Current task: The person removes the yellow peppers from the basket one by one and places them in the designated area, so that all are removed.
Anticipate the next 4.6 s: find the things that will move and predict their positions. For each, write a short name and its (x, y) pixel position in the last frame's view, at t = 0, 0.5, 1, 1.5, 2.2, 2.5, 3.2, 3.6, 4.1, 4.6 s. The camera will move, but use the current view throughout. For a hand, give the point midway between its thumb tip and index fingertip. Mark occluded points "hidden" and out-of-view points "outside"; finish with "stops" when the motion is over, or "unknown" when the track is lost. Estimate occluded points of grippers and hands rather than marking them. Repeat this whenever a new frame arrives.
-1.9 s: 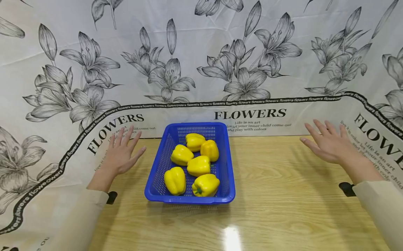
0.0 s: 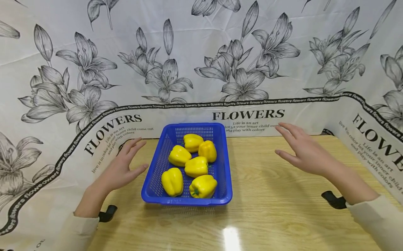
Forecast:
yellow bell pepper: (203, 187) (203, 187) (203, 187) (203, 187) (203, 187) (200, 188) (197, 187) (194, 184) (194, 171) (205, 161)
left hand: (153, 153) (159, 160) (162, 167) (165, 173) stops
right hand: (279, 139) (255, 147) (228, 164) (213, 178) (206, 188) (205, 189) (202, 185) (202, 178) (206, 163) (217, 153)

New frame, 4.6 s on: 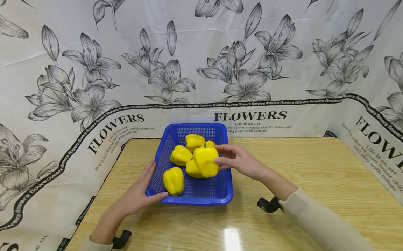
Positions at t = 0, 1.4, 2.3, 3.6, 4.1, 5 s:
yellow bell pepper: (207, 160) (234, 147) (241, 145) stops
right hand: (218, 153) (245, 142) (252, 138) (253, 140) (255, 146) (257, 148)

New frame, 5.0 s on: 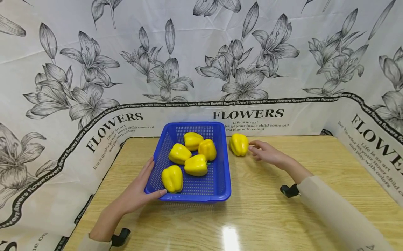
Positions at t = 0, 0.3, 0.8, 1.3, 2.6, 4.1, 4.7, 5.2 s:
right hand: (254, 146) (253, 146) (248, 148) (237, 153) (181, 172) (177, 174) (176, 173) (177, 169)

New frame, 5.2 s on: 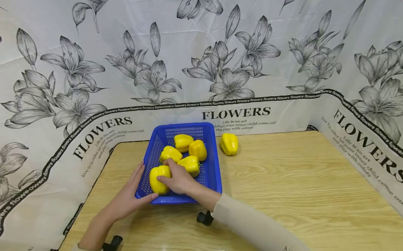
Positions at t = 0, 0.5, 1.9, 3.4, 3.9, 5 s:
yellow bell pepper: (160, 180) (166, 174) (200, 157) (247, 140) stops
right hand: (167, 171) (173, 165) (206, 150) (252, 132) (256, 130) (257, 132)

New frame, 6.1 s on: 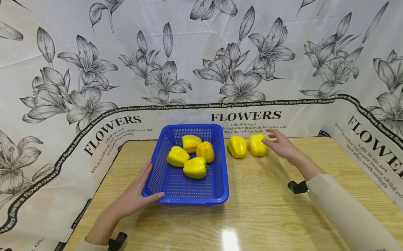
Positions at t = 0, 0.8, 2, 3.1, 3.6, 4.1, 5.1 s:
yellow bell pepper: (195, 167) (195, 167) (195, 167) (188, 175) (186, 175) (181, 170) (202, 153)
right hand: (269, 134) (255, 138) (202, 164) (197, 165) (198, 175) (191, 161) (210, 144)

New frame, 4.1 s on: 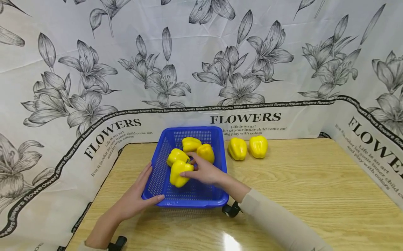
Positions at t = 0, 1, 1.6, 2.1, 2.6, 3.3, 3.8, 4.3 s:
yellow bell pepper: (181, 173) (201, 155) (222, 152) (241, 148) (260, 141) (281, 139) (282, 144) hidden
right hand: (191, 163) (209, 146) (229, 143) (248, 139) (267, 131) (288, 129) (291, 134) unknown

